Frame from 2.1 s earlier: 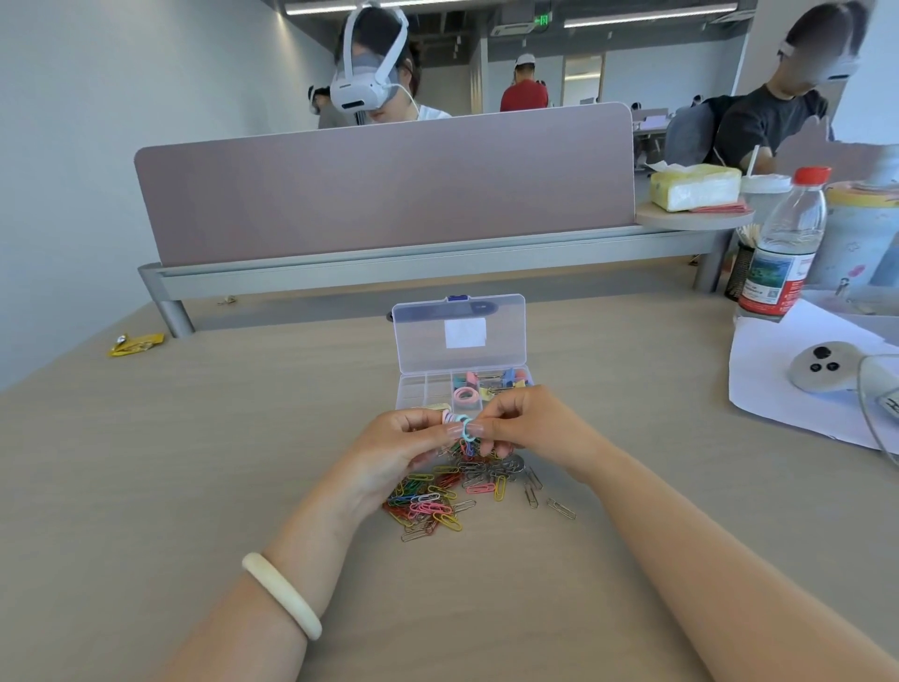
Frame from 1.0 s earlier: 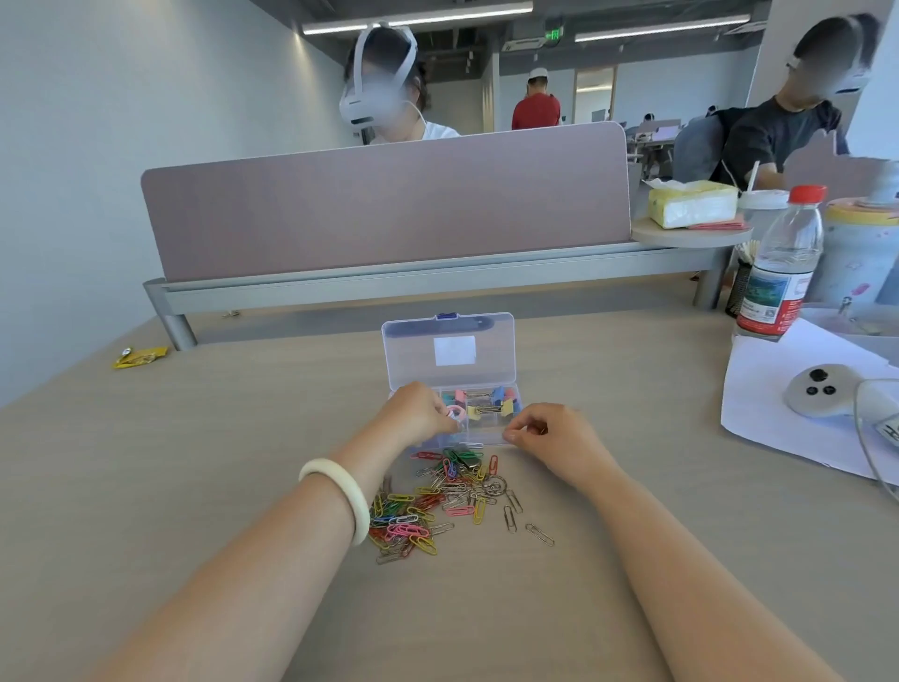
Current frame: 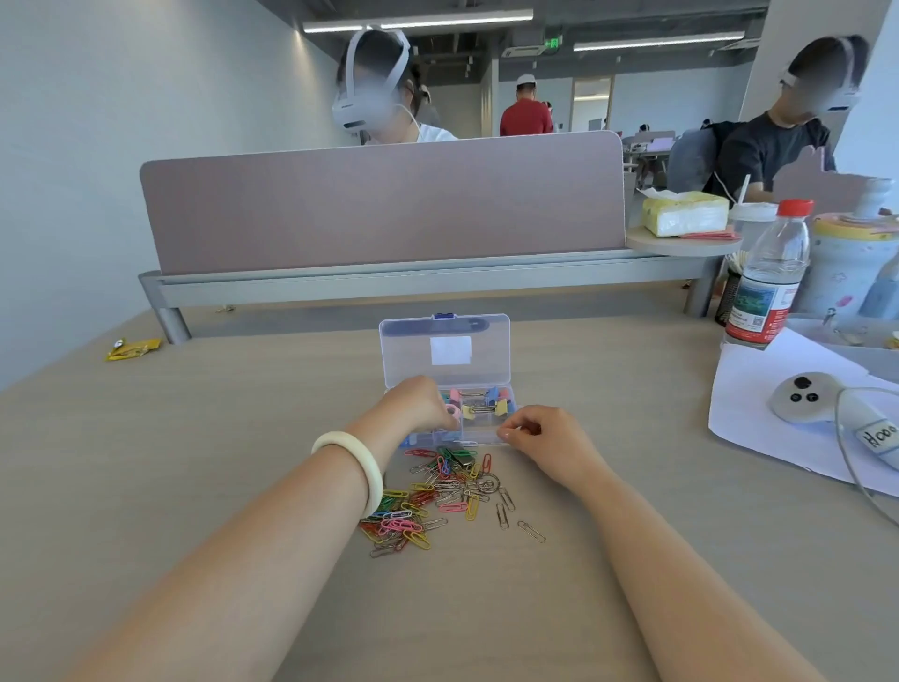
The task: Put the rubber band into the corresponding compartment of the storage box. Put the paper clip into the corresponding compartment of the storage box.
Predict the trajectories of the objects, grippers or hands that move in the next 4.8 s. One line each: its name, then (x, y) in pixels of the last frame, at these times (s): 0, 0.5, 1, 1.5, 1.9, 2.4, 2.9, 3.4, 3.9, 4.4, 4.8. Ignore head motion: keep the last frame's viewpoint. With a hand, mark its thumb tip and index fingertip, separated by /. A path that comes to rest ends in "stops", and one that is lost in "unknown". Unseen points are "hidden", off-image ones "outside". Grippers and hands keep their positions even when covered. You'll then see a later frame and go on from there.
small metal keychain gadget: (483, 482) (483, 482) (473, 473) (463, 464) (456, 458) (457, 416) (478, 373) (488, 421) (491, 429) stops
left hand: (458, 426)/(442, 428) (437, 403)/(437, 417) (413, 456)/(415, 454) (413, 457)/(414, 457) (411, 449)/(409, 428) (408, 449)/(405, 425) (404, 445)/(404, 423) (401, 444)/(401, 424) (387, 538)/(400, 464) (416, 495)/(417, 477) (415, 480)/(419, 467)
right hand: (500, 428)/(499, 433) (502, 425)/(502, 428) (455, 467)/(460, 456) (455, 456)/(468, 448) (465, 461)/(465, 458) (468, 418)/(461, 418) (488, 381)/(480, 380) (497, 418)/(496, 413) (449, 526)/(453, 449) (422, 499)/(421, 479) (439, 485)/(443, 482)

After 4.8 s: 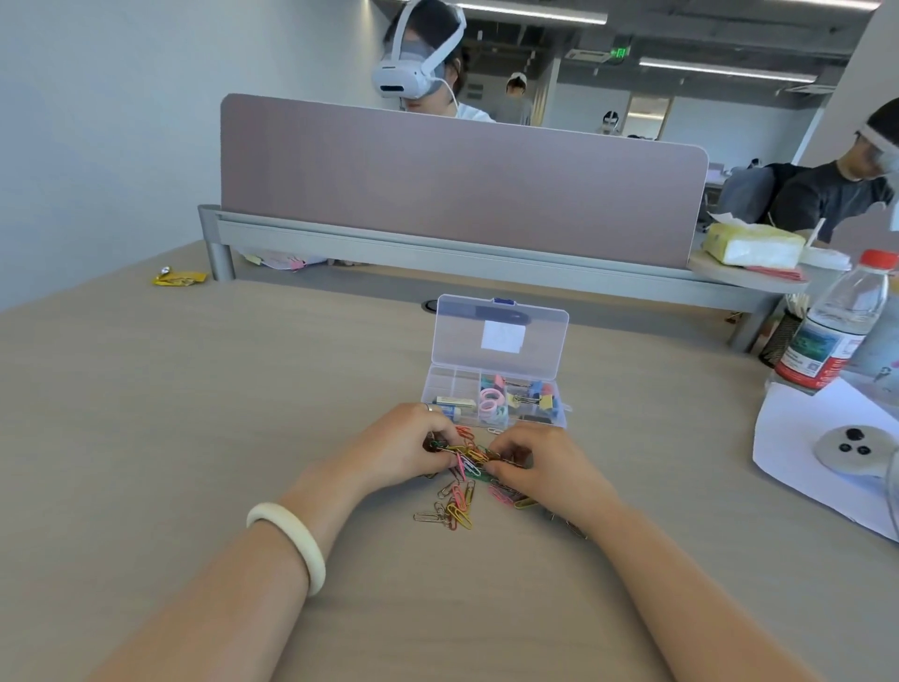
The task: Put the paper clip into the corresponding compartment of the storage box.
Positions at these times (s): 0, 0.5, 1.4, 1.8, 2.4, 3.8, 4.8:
bunch of colorful paper clips: (468, 465) (474, 471) (483, 476) stops
left hand: (460, 455)/(464, 443) (456, 445)/(460, 440) (450, 440)/(456, 431) (449, 439)/(457, 429) (447, 378)/(457, 373) (444, 376)/(462, 374) (467, 473)/(464, 450)
right hand: (483, 464)/(487, 462) (499, 448)/(501, 455) (464, 350)/(465, 354) (465, 373)/(457, 368) (525, 407)/(516, 404) (520, 457)/(515, 450) (514, 464)/(509, 443)

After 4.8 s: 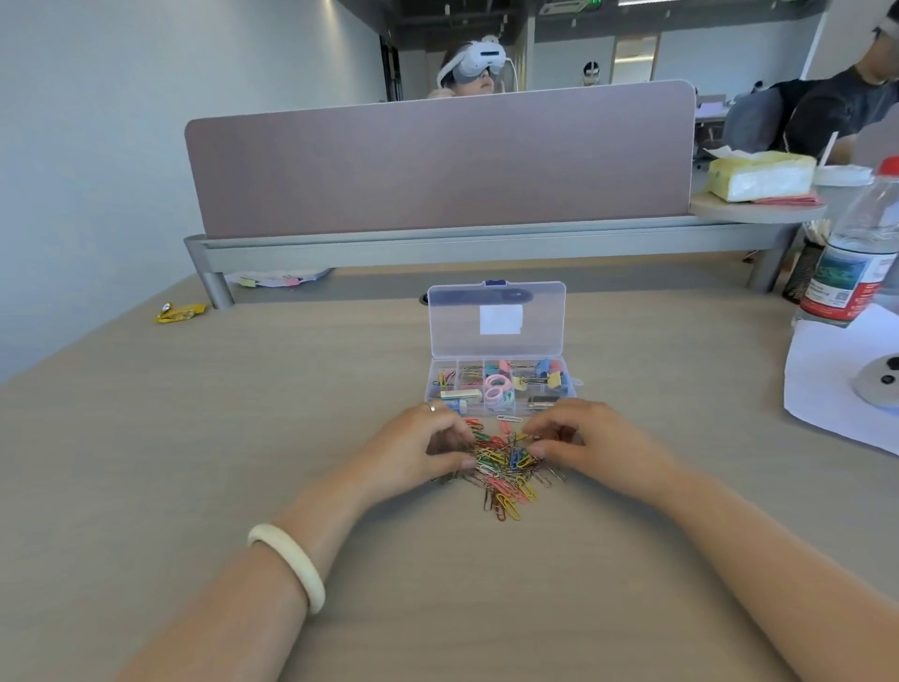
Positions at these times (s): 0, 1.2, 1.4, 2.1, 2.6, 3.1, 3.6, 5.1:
left hand: (478, 466)/(474, 442) (480, 448)/(477, 437) (477, 444)/(473, 437) (475, 446)/(473, 440) (476, 444)/(479, 432) (476, 446)/(474, 435) (468, 412)/(470, 413) (459, 359)/(464, 352)
right hand: (526, 450)/(519, 429) (510, 452)/(504, 443) (514, 448)/(513, 443) (463, 343)/(461, 343) (455, 357)/(457, 350) (460, 362)/(460, 351) (537, 424)/(533, 427) (540, 436)/(532, 435)

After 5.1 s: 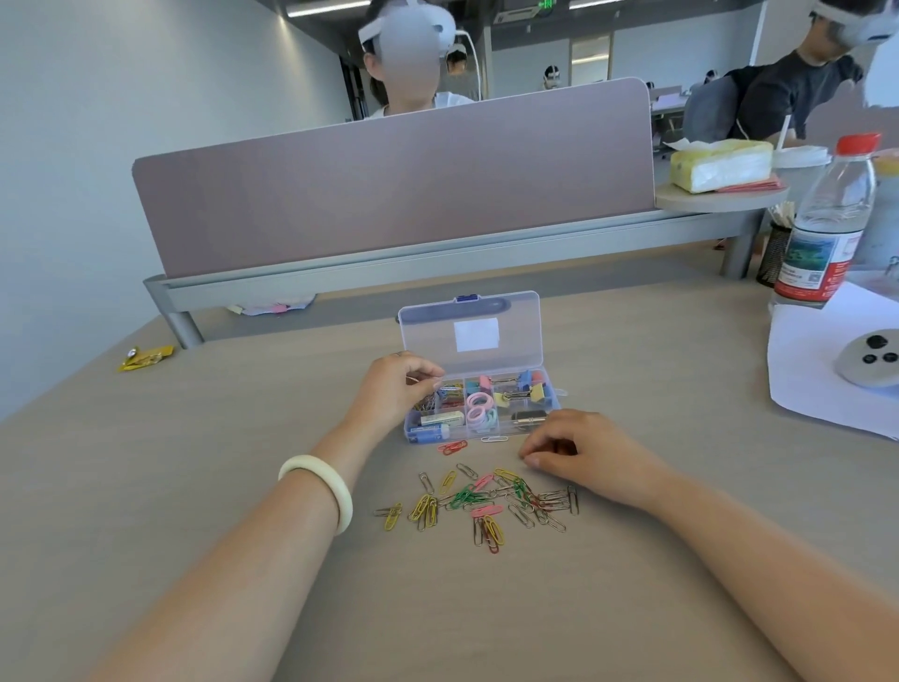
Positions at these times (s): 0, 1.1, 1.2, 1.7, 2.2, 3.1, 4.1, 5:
left hand: (437, 381)/(442, 373) (443, 459)/(454, 439) (446, 459)/(453, 435) (407, 472)/(414, 459) (446, 507)/(447, 489) (476, 508)/(480, 480) (455, 458)/(460, 455) (443, 392)/(447, 379)
right hand: (525, 457)/(518, 455) (516, 448)/(502, 432) (503, 446)/(491, 429) (544, 455)/(529, 437) (503, 488)/(494, 478) (470, 515)/(464, 480) (496, 473)/(489, 479) (494, 471)/(492, 474)

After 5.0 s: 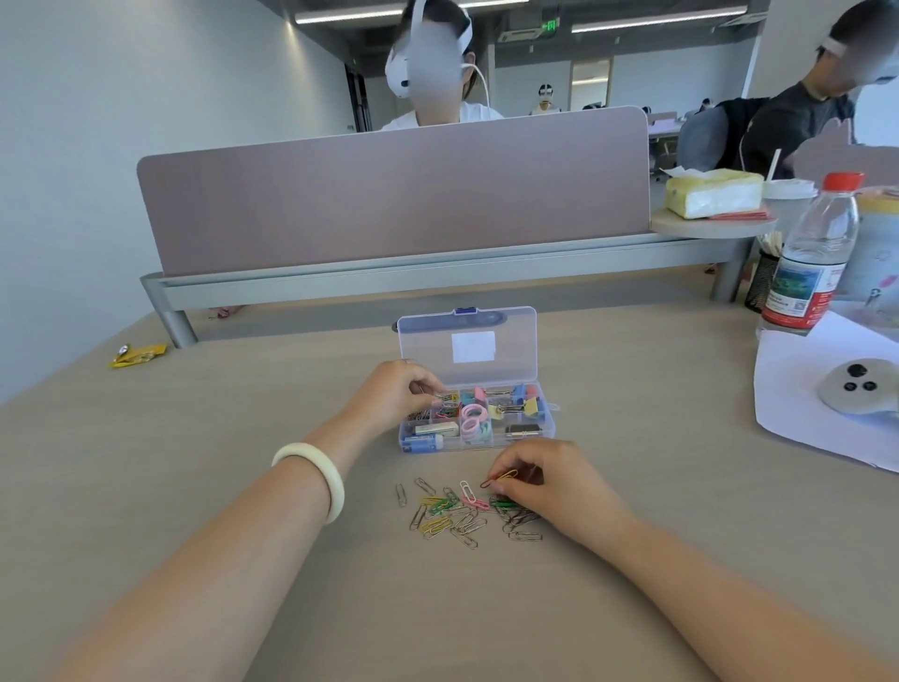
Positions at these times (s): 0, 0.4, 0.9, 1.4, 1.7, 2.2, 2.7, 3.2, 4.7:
left hand: (439, 402)/(443, 389) (425, 405)/(433, 399) (388, 401)/(408, 386) (400, 419)/(419, 408) (398, 420)/(416, 406) (409, 517)/(413, 470) (456, 518)/(460, 484) (475, 533)/(474, 488) (444, 464)/(448, 466)
right hand: (487, 482)/(486, 486) (490, 483)/(484, 486) (501, 464)/(496, 466) (445, 386)/(441, 386) (446, 379)/(440, 370) (509, 500)/(493, 467) (478, 503)/(471, 474) (467, 528)/(454, 482) (444, 374)/(443, 378)

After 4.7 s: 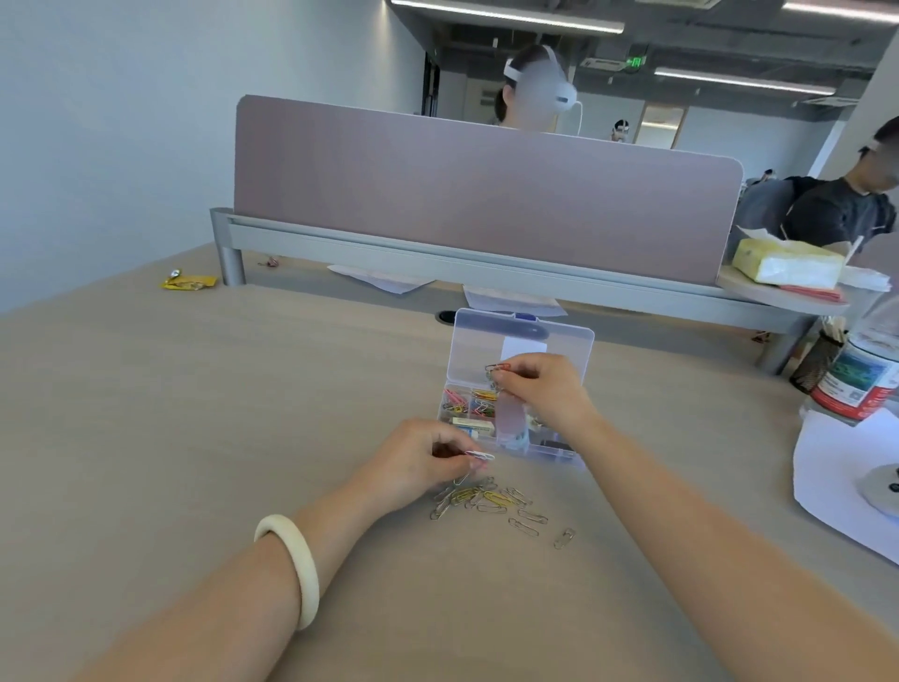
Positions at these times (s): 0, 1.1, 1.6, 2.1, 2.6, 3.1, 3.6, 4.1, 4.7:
left hand: (480, 458)/(483, 461) (479, 455)/(483, 459) (482, 453)/(485, 457) (481, 454)/(484, 457) (480, 454)/(484, 459) (479, 456)/(481, 458) (467, 444)/(470, 449) (475, 387)/(476, 388) (470, 392)/(480, 388)
right hand: (495, 372)/(491, 375) (503, 395)/(476, 387) (480, 385)/(452, 374) (506, 384)/(479, 362) (505, 387)/(483, 379) (491, 398)/(492, 399) (494, 390)/(501, 399) (542, 546)/(535, 494) (521, 512)/(521, 487)

